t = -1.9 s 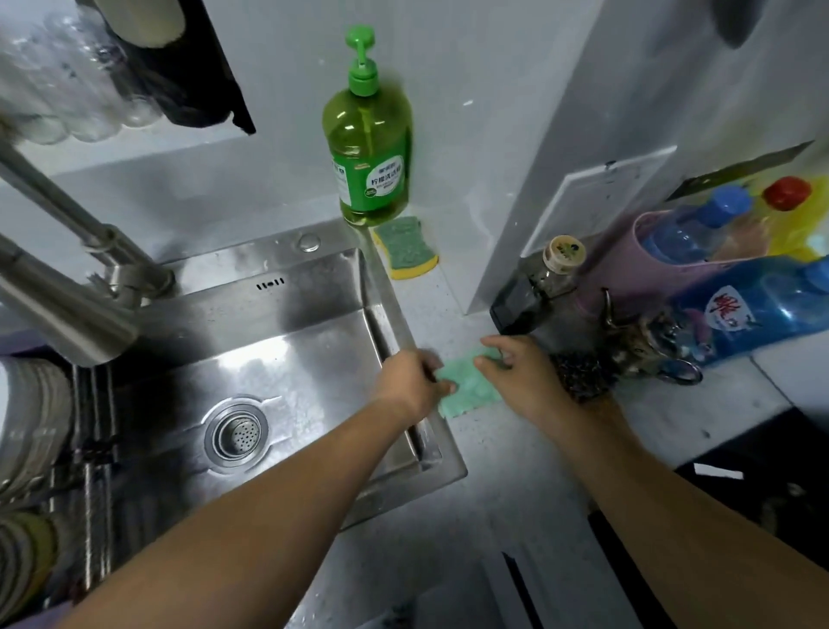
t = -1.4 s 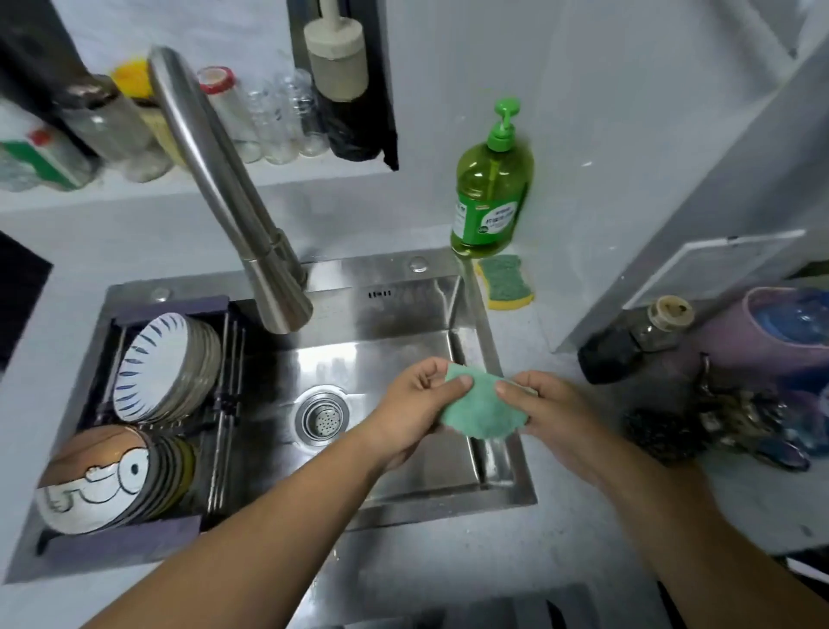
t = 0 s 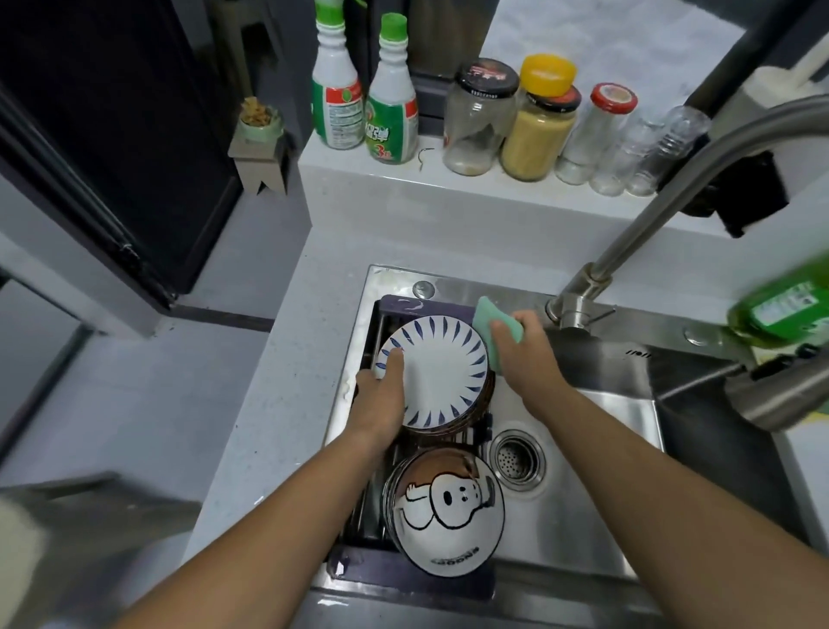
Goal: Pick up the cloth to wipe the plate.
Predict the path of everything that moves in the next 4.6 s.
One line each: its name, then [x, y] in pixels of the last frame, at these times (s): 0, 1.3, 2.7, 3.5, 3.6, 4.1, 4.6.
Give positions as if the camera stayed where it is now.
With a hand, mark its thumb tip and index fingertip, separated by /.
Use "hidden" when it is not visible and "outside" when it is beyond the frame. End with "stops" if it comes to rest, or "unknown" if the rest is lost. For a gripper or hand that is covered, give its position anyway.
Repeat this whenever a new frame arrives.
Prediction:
green cleaning cloth: [494, 327] [477, 319] [531, 319] outside [826, 397] outside outside
white plate with blue petal rim: [431, 371] [435, 373] [461, 352] [719, 434] [798, 452] outside outside
left hand: [395, 348]/[379, 368] [391, 352]/[398, 377] [399, 328]/[409, 334] [681, 349]/[664, 333] [773, 353]/[733, 341] [795, 407]/[812, 395] [699, 325]/[767, 339]
right hand: [495, 321]/[498, 326] [480, 316]/[483, 324] [555, 307]/[553, 309] outside outside/[793, 364] outside outside

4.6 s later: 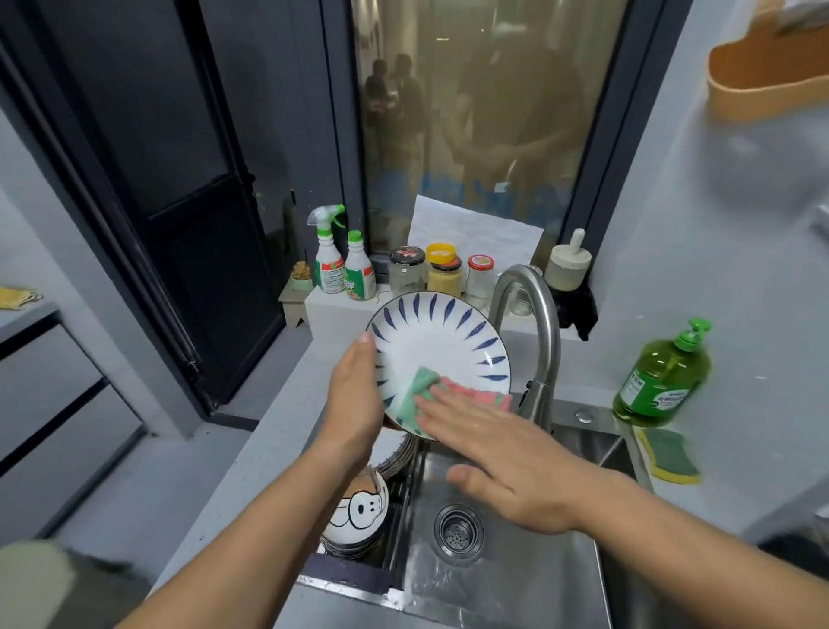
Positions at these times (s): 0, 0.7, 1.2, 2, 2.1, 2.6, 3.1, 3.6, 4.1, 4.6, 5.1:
green cleaning cloth: [430, 398] [431, 417] [460, 336] [480, 378] [473, 422] [489, 425] [532, 392] [559, 334] [490, 346] [520, 352] [518, 333]
white plate with blue petal rim: [438, 363] [425, 380] [445, 388] [441, 378] [437, 381] [448, 403] [475, 418] [472, 413] [450, 393] [446, 358] [479, 395]
left hand: [367, 336]/[402, 344] [361, 350]/[391, 368] [379, 357]/[413, 366] [379, 357]/[413, 357] [375, 359]/[410, 359] [403, 392]/[436, 386] [422, 365]/[437, 393] [445, 403]/[427, 377] [435, 389]/[415, 359] [415, 356]/[400, 333] [450, 384]/[435, 361]
right hand: [448, 462]/[420, 402] [452, 455]/[421, 411] [455, 379]/[455, 326] [482, 421]/[463, 372] [468, 463]/[455, 414] [459, 435]/[455, 410] [488, 399]/[494, 385] [566, 315]/[570, 305] [498, 356]/[483, 310] [519, 348]/[523, 304] [495, 345]/[496, 296]

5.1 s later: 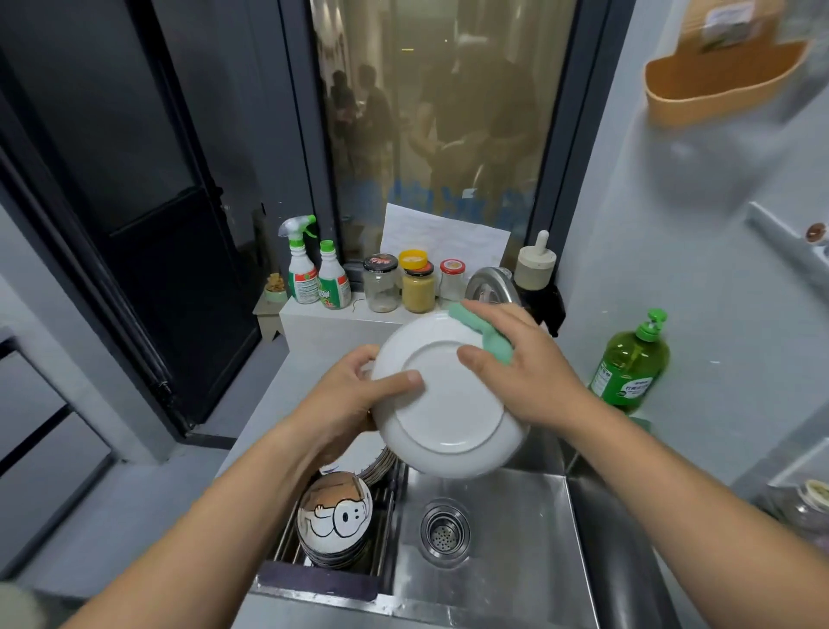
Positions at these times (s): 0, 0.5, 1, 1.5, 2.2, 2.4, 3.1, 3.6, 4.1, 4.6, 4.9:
green cleaning cloth: [483, 332] [485, 326] [478, 346] [483, 322] [458, 333] [440, 357] [500, 358] [415, 382] [351, 355] [329, 357] [327, 359]
white plate with blue petal rim: [449, 394] [435, 379] [416, 358] [439, 385] [414, 360] [415, 353] [431, 358] [372, 390] [325, 368] [307, 371] [306, 371]
left hand: [420, 385]/[406, 364] [415, 370]/[404, 348] [391, 360]/[389, 346] [416, 377]/[403, 369] [395, 359]/[407, 357] [393, 349]/[409, 354] [403, 354]/[389, 339] [333, 376]/[347, 380] [284, 341]/[289, 356] [270, 353]/[287, 363] [271, 350]/[289, 363]
right hand: [461, 345]/[461, 297] [482, 359]/[474, 311] [469, 385]/[478, 334] [465, 335]/[467, 292] [463, 374]/[465, 321] [434, 420]/[438, 355] [502, 306]/[475, 311] [419, 361]/[408, 369] [340, 341]/[349, 345] [323, 345]/[327, 354] [322, 349]/[324, 359]

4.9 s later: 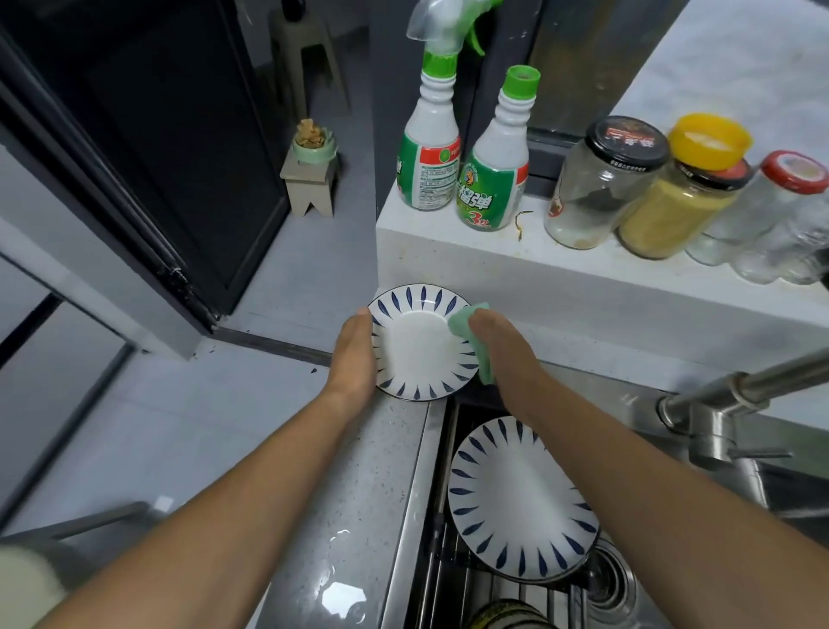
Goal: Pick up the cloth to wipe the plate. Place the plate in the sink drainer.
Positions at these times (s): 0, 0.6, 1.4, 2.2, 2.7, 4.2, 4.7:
green cleaning cloth: [473, 335] [498, 333] [622, 489] [614, 506] [610, 495] [590, 481] [589, 479]
left hand: [372, 309]/[390, 322] [371, 313]/[360, 324] [527, 409]/[509, 410] [529, 400]/[512, 458] [518, 395]/[506, 438] [481, 411]/[490, 419] [487, 410]/[487, 417]
right hand: [472, 321]/[461, 328] [485, 328]/[500, 315] [606, 497]/[621, 466] [560, 517]/[610, 486] [585, 519]/[611, 482] [584, 523]/[593, 468] [589, 527]/[590, 461]

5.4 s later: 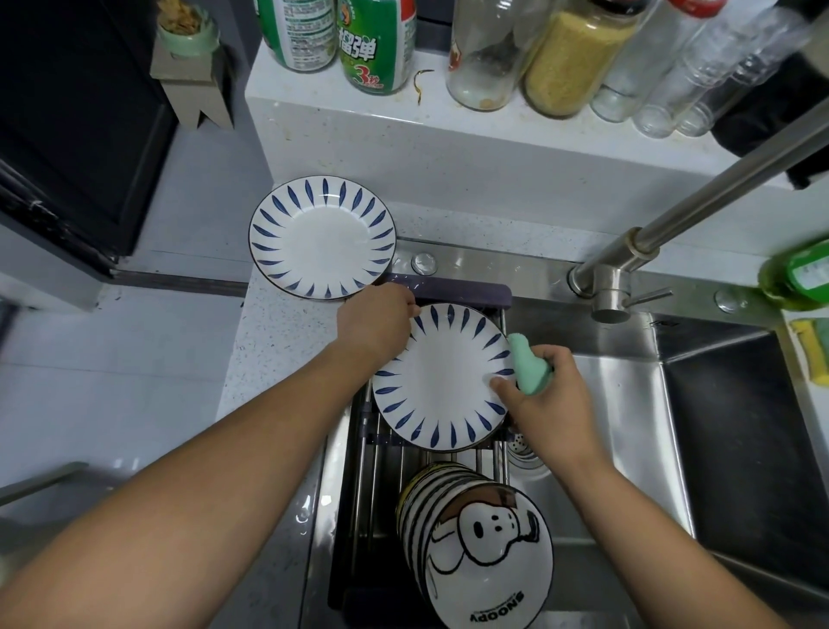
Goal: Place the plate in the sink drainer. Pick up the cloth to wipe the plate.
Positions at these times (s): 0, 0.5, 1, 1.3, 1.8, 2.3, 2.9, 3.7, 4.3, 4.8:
green cleaning cloth: [526, 363] [523, 365] [583, 361] [648, 386] outside outside outside outside hidden hidden
white plate with blue petal rim: [440, 377] [443, 377] [482, 370] [525, 397] [737, 543] outside outside outside outside outside
left hand: [405, 302]/[410, 306] [402, 309]/[414, 311] [450, 270]/[439, 317] [473, 305]/[496, 317] [718, 432]/[693, 437] outside outside unknown
right hand: [489, 374]/[525, 354] [506, 386]/[523, 349] [561, 374]/[579, 343] [611, 390]/[633, 364] [821, 571]/outside outside outside unknown

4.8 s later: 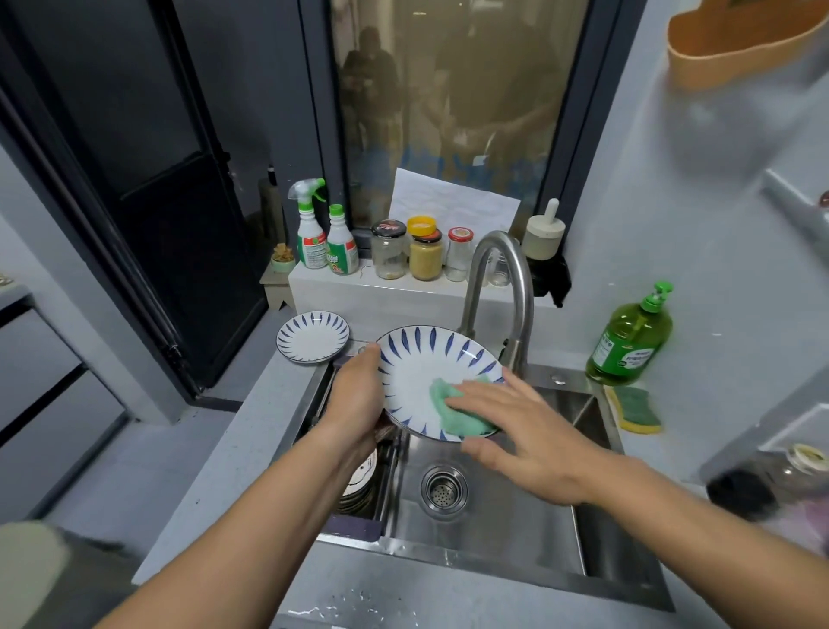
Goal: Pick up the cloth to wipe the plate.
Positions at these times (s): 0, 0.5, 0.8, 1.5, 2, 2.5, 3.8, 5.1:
green cleaning cloth: [460, 406] [476, 390] [505, 367] [456, 348] [485, 347] [503, 344] [509, 315] [472, 347]
white plate with blue petal rim: [439, 383] [458, 410] [471, 423] [465, 419] [448, 391] [445, 376] [476, 380] [443, 366]
left hand: [383, 353]/[406, 363] [411, 393]/[434, 402] [430, 353]/[448, 402] [454, 408]/[441, 377] [438, 393]/[426, 358] [433, 378]/[418, 348] [449, 364]/[453, 339] [438, 371]/[430, 351]
right hand: [465, 439]/[442, 393] [465, 415]/[455, 389] [486, 383]/[483, 362] [466, 376]/[445, 351] [487, 360]/[471, 317] [504, 358]/[500, 311] [488, 329]/[469, 292] [478, 357]/[472, 315]

